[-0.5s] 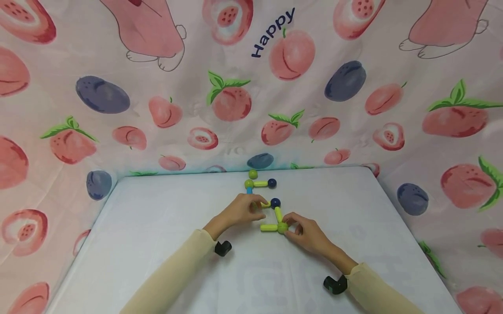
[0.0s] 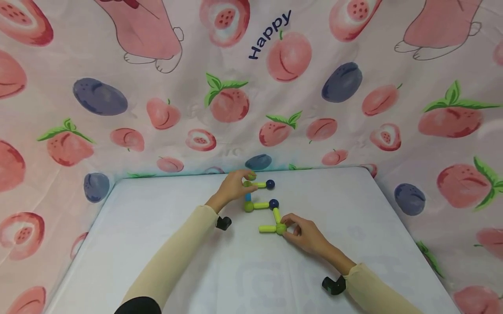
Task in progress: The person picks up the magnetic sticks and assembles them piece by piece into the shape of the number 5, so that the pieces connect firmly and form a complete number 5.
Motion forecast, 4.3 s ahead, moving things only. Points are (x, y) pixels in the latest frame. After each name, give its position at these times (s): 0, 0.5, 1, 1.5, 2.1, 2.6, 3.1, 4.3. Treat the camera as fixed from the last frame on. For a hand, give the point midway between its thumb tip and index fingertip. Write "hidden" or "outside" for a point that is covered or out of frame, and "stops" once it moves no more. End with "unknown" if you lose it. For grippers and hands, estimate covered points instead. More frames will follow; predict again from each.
green magnetic ball: (251, 175) (251, 175) (252, 174) (251, 174) (247, 173) (237, 183) (240, 209) (245, 227)
left hand: (259, 183) (255, 175) (256, 174) (256, 174) (251, 173) (242, 182) (244, 208) (251, 227)

